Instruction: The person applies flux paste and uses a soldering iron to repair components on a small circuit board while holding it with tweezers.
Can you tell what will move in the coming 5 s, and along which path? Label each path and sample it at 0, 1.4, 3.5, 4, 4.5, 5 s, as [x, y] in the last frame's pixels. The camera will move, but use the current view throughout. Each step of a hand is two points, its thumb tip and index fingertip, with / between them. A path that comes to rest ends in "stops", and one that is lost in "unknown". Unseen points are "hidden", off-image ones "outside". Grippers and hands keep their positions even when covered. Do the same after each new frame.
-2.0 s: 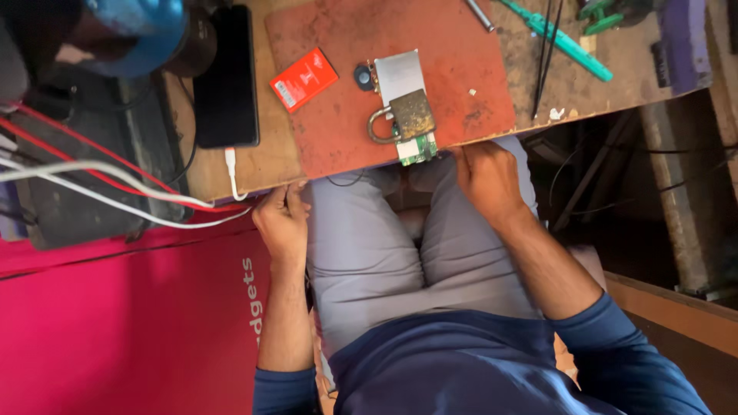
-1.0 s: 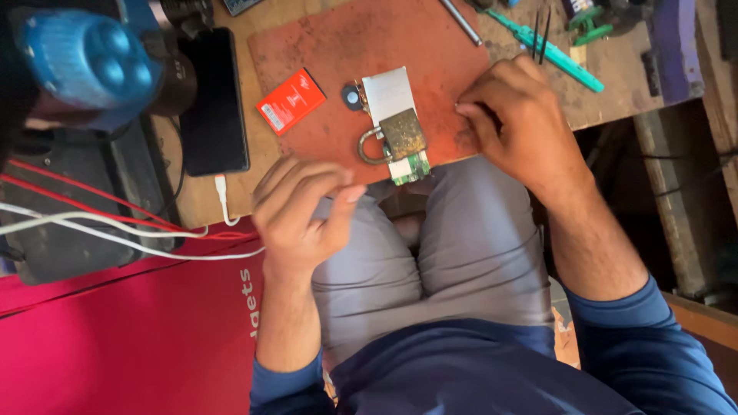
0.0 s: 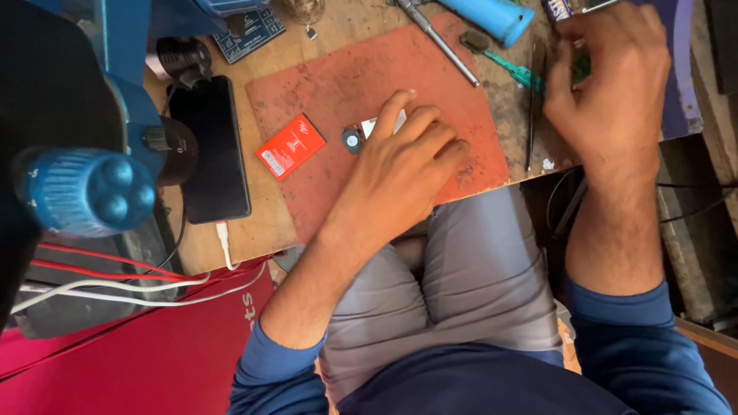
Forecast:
flux paste syringe with green plunger: [560, 10] [560, 10] [604, 41] [536, 156] [525, 156] [523, 156]
left hand: [433, 169]/[457, 152] [449, 207]/[436, 165] [453, 211]/[437, 170] stops
right hand: [581, 66]/[569, 55] [715, 94]/[719, 78] [596, 36]/[615, 27] [595, 141]/[576, 142] [581, 143]/[564, 143] [575, 140]/[561, 144]

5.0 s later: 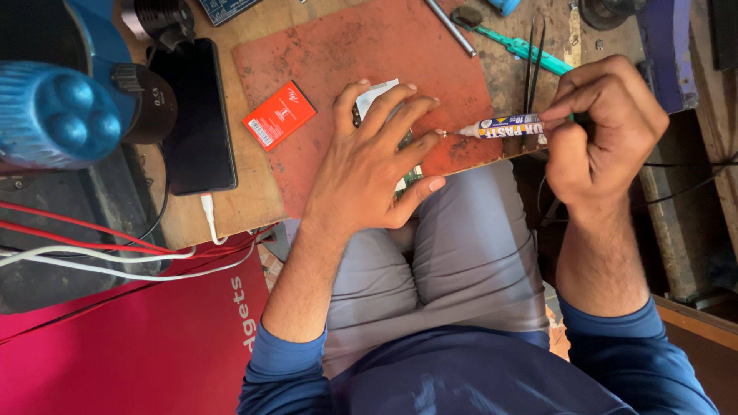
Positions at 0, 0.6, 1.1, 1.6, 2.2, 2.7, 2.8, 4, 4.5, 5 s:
flux paste syringe with green plunger: [519, 126] [531, 137] [526, 145] [524, 145] [524, 147] [525, 148] [525, 148] [565, 20] stops
black tweezers: [534, 71] [534, 71] [534, 71] [534, 71] [534, 71] [534, 71] [534, 71] [545, 66] [539, 52] [570, 58]
right hand: [573, 109]/[559, 114] [541, 139]/[551, 113] [529, 153]/[538, 132] [527, 155]/[535, 138] [524, 156]/[533, 140] [524, 156]/[535, 140] [526, 157]/[537, 139] [534, 98]/[561, 100] [547, 82]/[559, 71] [560, 79]/[575, 72]

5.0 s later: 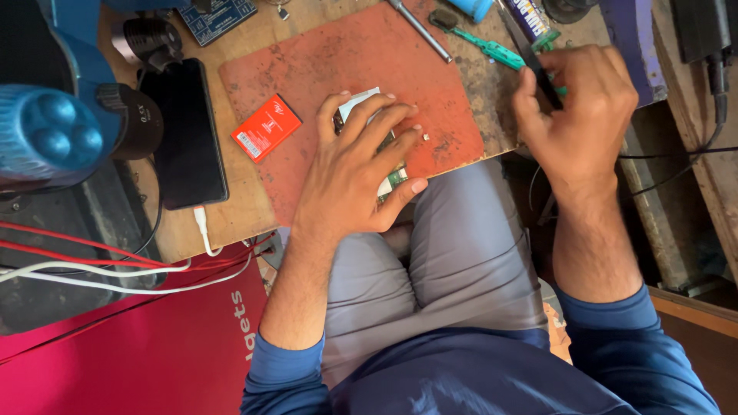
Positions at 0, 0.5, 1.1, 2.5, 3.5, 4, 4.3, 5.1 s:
black tweezers: [532, 58] [484, 122] [384, 122] [389, 135] [388, 136] [382, 145] stops
left hand: [426, 182]/[412, 137] [437, 158]/[424, 118] [411, 133]/[390, 131] [419, 142]/[400, 136] [416, 142]/[402, 137] [411, 147]/[394, 143] [410, 145]/[397, 142] [406, 145]/[395, 141]
right hand: [531, 78]/[545, 70] [474, 115]/[494, 114] [538, 71]/[524, 74] [553, 74]/[524, 84] [554, 74]/[525, 81] [729, 77]/[686, 73] outside [711, 121]/[725, 116]

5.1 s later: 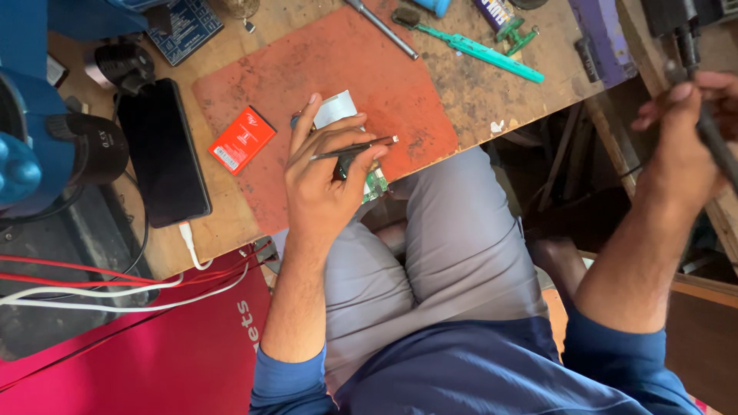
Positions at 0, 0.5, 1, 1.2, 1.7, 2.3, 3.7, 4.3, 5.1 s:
black soldering iron: [715, 141] [700, 156] [701, 154] [701, 154] [694, 163] [501, 179] stops
right hand: [684, 91]/[698, 84] [673, 115]/[676, 108] [672, 109]/[670, 106] [671, 112]/[671, 105] [671, 98]/[678, 98] [434, 158]/[435, 143] stops

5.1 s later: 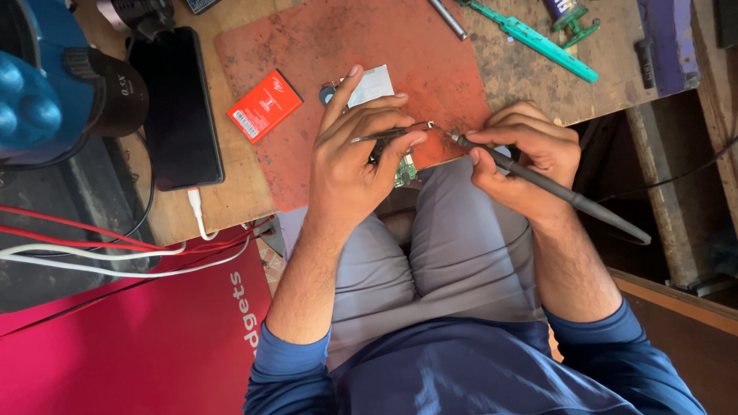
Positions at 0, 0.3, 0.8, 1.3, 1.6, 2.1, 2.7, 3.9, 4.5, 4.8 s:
right hand: [473, 150]/[477, 134] [475, 149]/[479, 133] [475, 150]/[479, 134] [473, 150]/[478, 134] [474, 149]/[478, 133] [474, 148]/[478, 132] [473, 150]/[477, 134] [479, 129]/[486, 113] [490, 137]/[492, 121] [481, 146]/[482, 133]

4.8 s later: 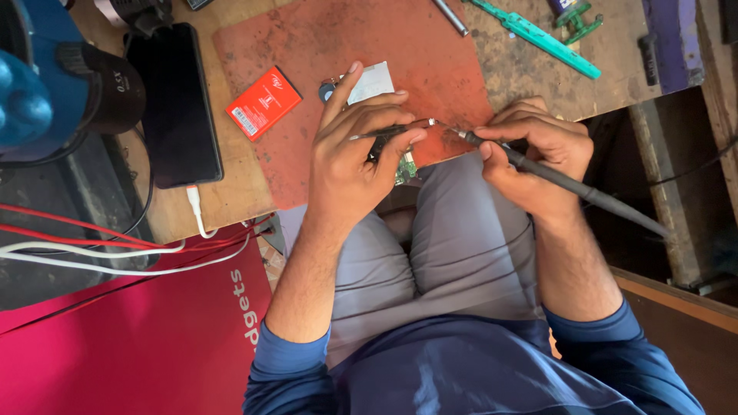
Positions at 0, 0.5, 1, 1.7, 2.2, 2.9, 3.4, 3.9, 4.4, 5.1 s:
right hand: [483, 145]/[485, 131] [474, 146]/[477, 132] [474, 148]/[473, 132] [487, 138]/[493, 129] [481, 148]/[485, 132] [473, 147]/[478, 135] [477, 144]/[480, 132] [472, 146]/[475, 134] [484, 136]/[488, 127] [499, 124]/[502, 114]

